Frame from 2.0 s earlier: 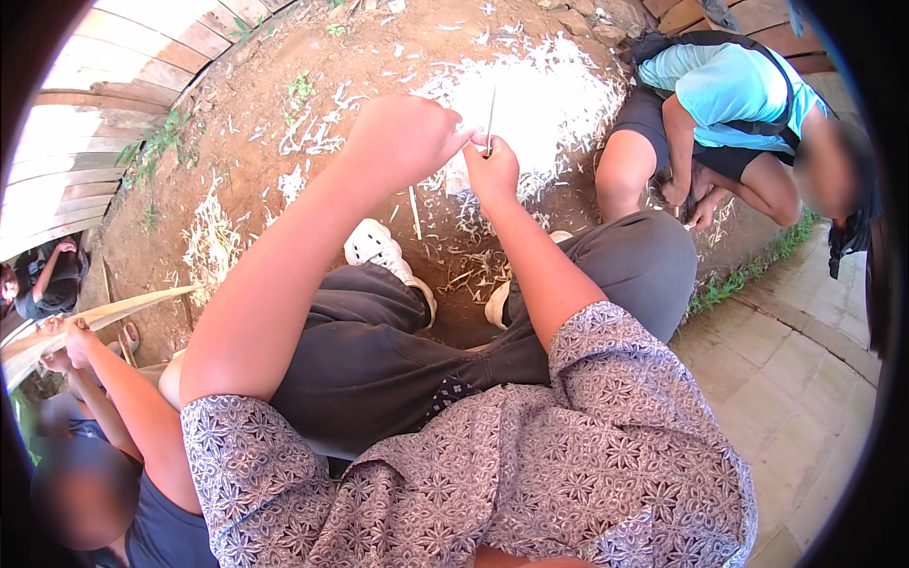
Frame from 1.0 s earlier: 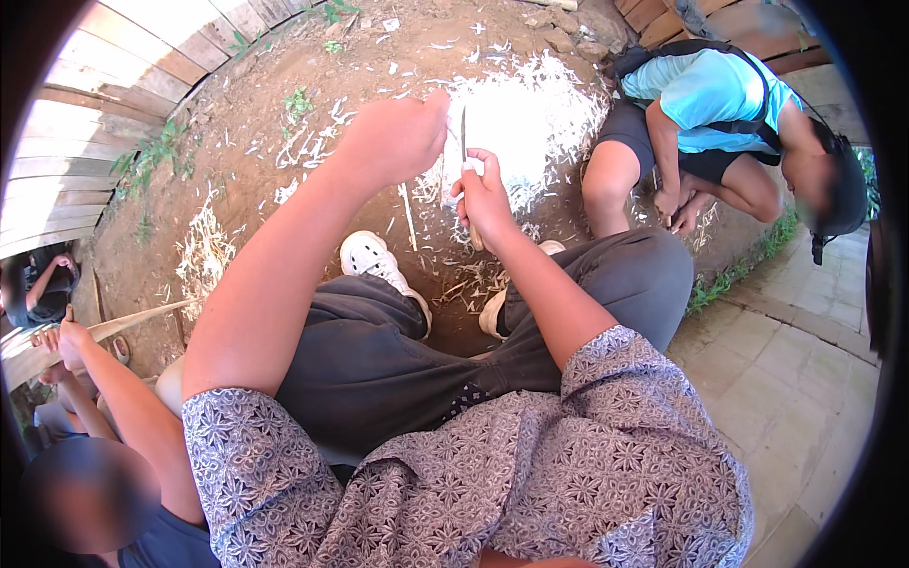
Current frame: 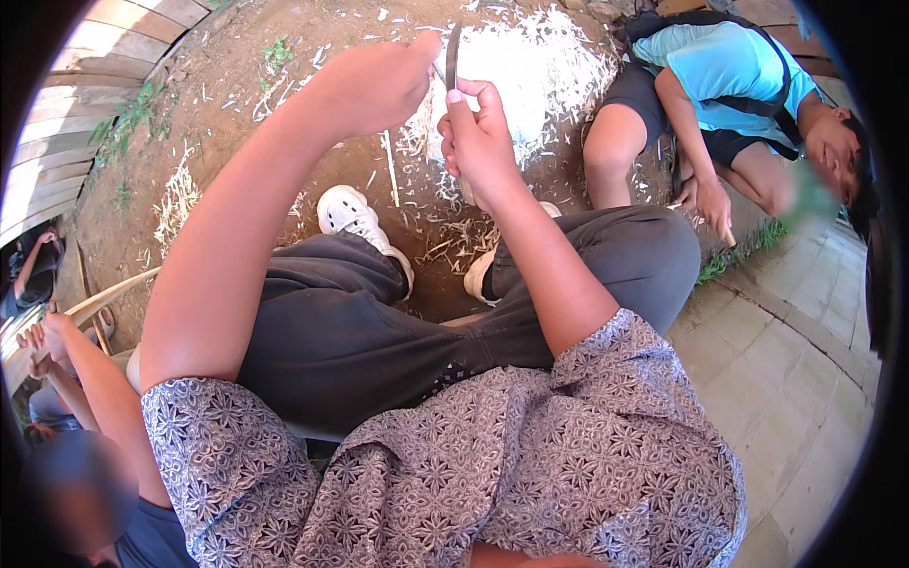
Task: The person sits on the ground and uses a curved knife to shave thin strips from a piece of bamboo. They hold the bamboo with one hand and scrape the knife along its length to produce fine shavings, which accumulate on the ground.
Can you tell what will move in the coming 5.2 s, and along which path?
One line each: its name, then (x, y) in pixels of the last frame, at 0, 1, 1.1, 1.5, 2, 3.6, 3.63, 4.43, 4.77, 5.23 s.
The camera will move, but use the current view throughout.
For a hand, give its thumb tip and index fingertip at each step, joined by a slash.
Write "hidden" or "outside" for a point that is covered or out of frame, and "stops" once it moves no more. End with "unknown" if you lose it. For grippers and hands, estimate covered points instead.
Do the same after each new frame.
curved knife with wooden handle: (452, 85) (445, 112) (467, 147) (439, 85) (466, 85) (455, 105) (457, 107) (450, 97) (469, 133) (451, 101)
thin pale bamboo strip: (438, 77) (420, 85) (421, 73) (433, 76) (445, 77) (442, 80) (442, 79) (437, 79) (431, 57) (439, 76)
left hand: (423, 72)/(412, 59) (409, 52)/(390, 49) (405, 48)/(386, 46) (422, 58)/(403, 52) (433, 59)/(415, 50) (418, 61)/(395, 66) (418, 60)/(395, 66) (416, 59)/(394, 64) (406, 60)/(383, 69) (422, 60)/(398, 71)
right hand: (448, 96)/(449, 90) (451, 133)/(455, 125) (465, 144)/(470, 137) (436, 97)/(437, 90) (464, 106)/(464, 99) (452, 118)/(458, 110) (456, 123)/(461, 116) (450, 113)/(452, 103) (466, 142)/(469, 136) (453, 118)/(457, 110)

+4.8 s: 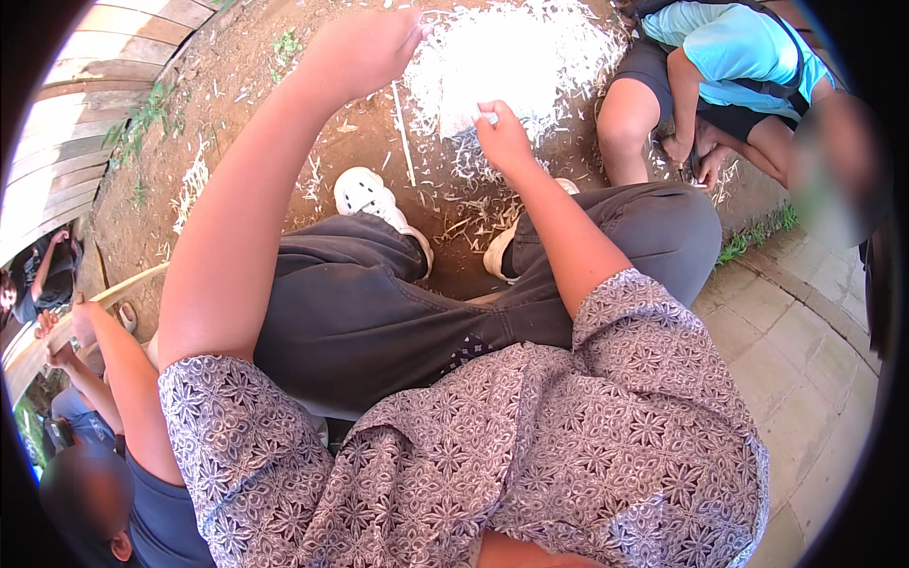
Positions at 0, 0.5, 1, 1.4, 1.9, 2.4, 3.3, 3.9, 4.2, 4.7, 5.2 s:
curved knife with wooden handle: (479, 111) (458, 79) (452, 65) (475, 88) (483, 111) (467, 86) (491, 80) (507, 86) (480, 76) (482, 70) (446, 53)
thin pale bamboo strip: (432, 35) (441, 53) (439, 54) (434, 54) (439, 50) (439, 56) (440, 57) (440, 59) (443, 54) (453, 62) (443, 55)
left hand: (407, 40)/(385, 50) (422, 39)/(400, 51) (424, 39)/(401, 46) (415, 35)/(397, 43) (422, 29)/(396, 43) (425, 30)/(398, 41) (435, 35)/(409, 43) (431, 44)/(405, 51) (434, 37)/(398, 51) (443, 37)/(417, 51) (437, 34)/(418, 52)
right hand: (475, 120)/(479, 114) (460, 97)/(465, 89) (453, 83)/(455, 75) (472, 98)/(476, 93) (479, 116)/(485, 111) (468, 104)/(473, 98) (479, 89)/(486, 94) (485, 89)/(501, 85) (471, 85)/(485, 76) (485, 77)/(481, 72) (454, 72)/(453, 69)

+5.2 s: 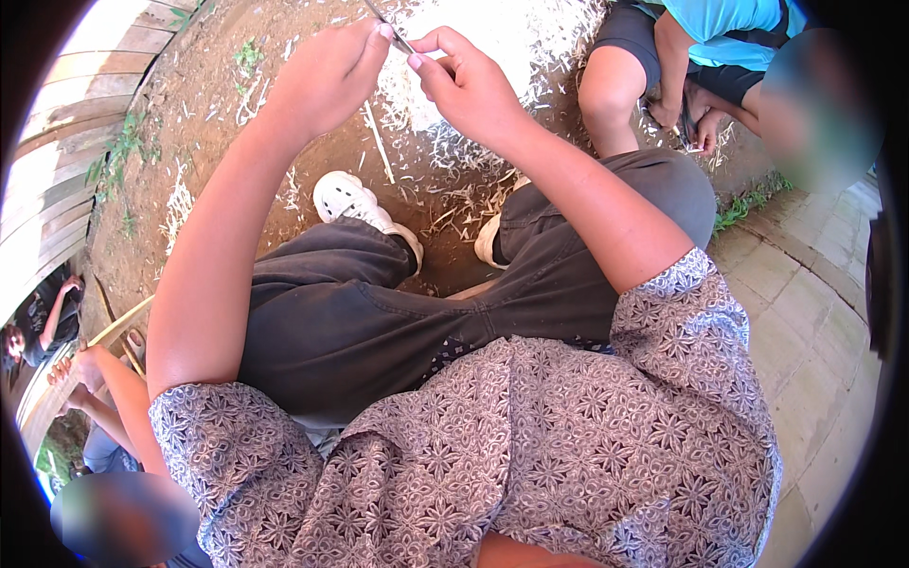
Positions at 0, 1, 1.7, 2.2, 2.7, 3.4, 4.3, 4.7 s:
curved knife with wooden handle: (405, 45) (452, 53) (445, 50) (462, 64) (466, 40) (401, 36) (460, 65) (455, 83)
left hand: (387, 29)/(373, 50) (381, 23)/(355, 48) (368, 14)/(348, 52) (362, 14)/(343, 55) (364, 21)/(345, 50) (376, 9)/(357, 45) (382, 8)/(356, 45) (393, 5)/(365, 43)
right hand: (416, 65)/(416, 60) (456, 70)/(462, 65) (447, 66)/(452, 61) (454, 75)/(465, 67) (451, 48)/(459, 51) (411, 54)/(415, 37) (459, 75)/(465, 69) (460, 91)/(465, 83)

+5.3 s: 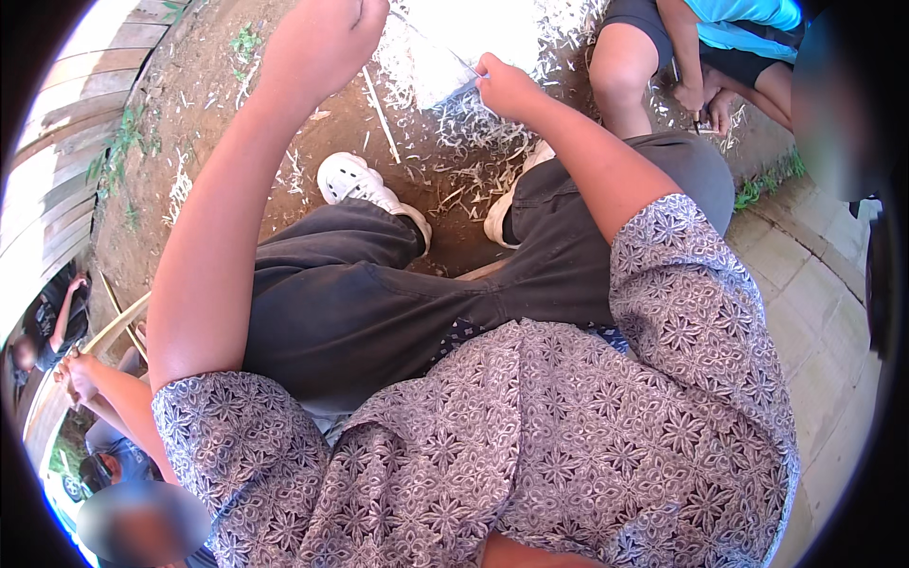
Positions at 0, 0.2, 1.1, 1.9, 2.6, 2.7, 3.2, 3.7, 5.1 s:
curved knife with wooden handle: (473, 71) (458, 54) (470, 73) (447, 63) (422, 59) (446, 63) (418, 57) (409, 50) (440, 55)
thin pale bamboo strip: (406, 24) (383, 42) (368, 58) (368, 56) (374, 56) (367, 54) (378, 55) (390, 50) (394, 44)
left hand: outside/(345, 27) (358, 31)/(323, 62) (351, 63)/(329, 73) (356, 62)/(337, 65) (352, 61)/(334, 64) (349, 59)/(332, 61) (340, 55)/(343, 46) stops
right hand: (470, 70)/(474, 61) (456, 63)/(461, 55) (468, 78)/(472, 76) (455, 75)/(455, 67) (431, 72)/(432, 64) (453, 72)/(455, 65) (428, 70)/(428, 62) (422, 62)/(424, 56) (442, 68)/(447, 62)

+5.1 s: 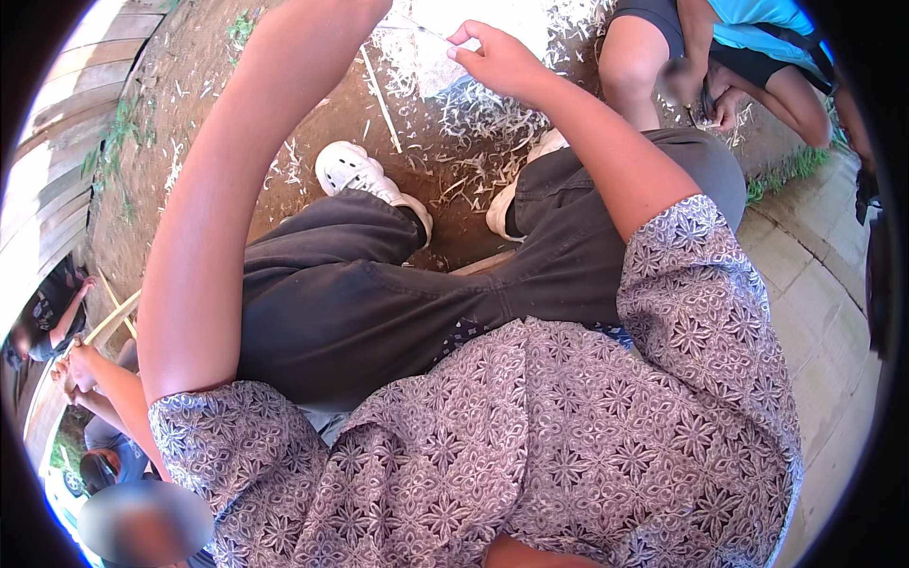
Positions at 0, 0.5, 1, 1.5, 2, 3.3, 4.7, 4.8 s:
curved knife with wooden handle: (445, 41) (483, 45) (434, 38) (457, 26) (480, 18) outside (467, 5) (469, 4)
thin pale bamboo strip: (398, 28) (372, 26) (401, 24) (405, 30) (407, 24) (431, 21) outside outside
left hand: (339, 36)/(347, 24) (331, 22)/(338, 9) (357, 15)/(355, 7) (362, 21)/(375, 11) (376, 28)/(371, 16) (417, 48)/(410, 45) outside outside
right hand: (446, 55)/(451, 49) (479, 55)/(485, 50) (443, 51)/(442, 47) (439, 34)/(448, 23) (463, 21)/(470, 16) outside (464, 6)/outside (467, 9)/outside

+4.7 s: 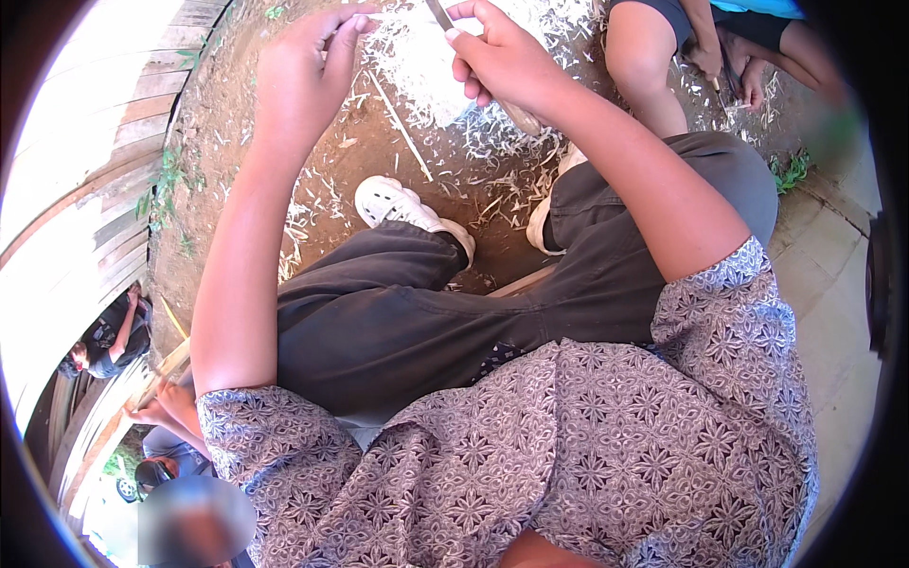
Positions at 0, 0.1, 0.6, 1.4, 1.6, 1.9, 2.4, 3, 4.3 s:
curved knife with wooden handle: (452, 34) (452, 34) (416, 15) (426, 31) (488, 64) (489, 31) hidden hidden (465, 50)
thin pale bamboo strip: (392, 21) (389, 14) (390, 9) (396, 25) (371, 28) (340, 35) (354, 63) (371, 85) (363, 102)
left hand: (362, 19)/(369, 8) (355, 5)/outside outside/(373, 0) (370, 1)/(363, 11) (347, 3)/(341, 14) (270, 7)/(279, 11) (261, 40)/(274, 46) (293, 36)/(302, 47) (278, 39)/(288, 47)
right hand: (447, 37)/(445, 24) (449, 40)/(444, 28) (422, 19)/(418, 9) (430, 42)/(436, 29) (494, 69)/(489, 58) (490, 51)/(488, 25) (375, 64)/(372, 62) (374, 71)/(382, 86) (377, 105)/(384, 108)

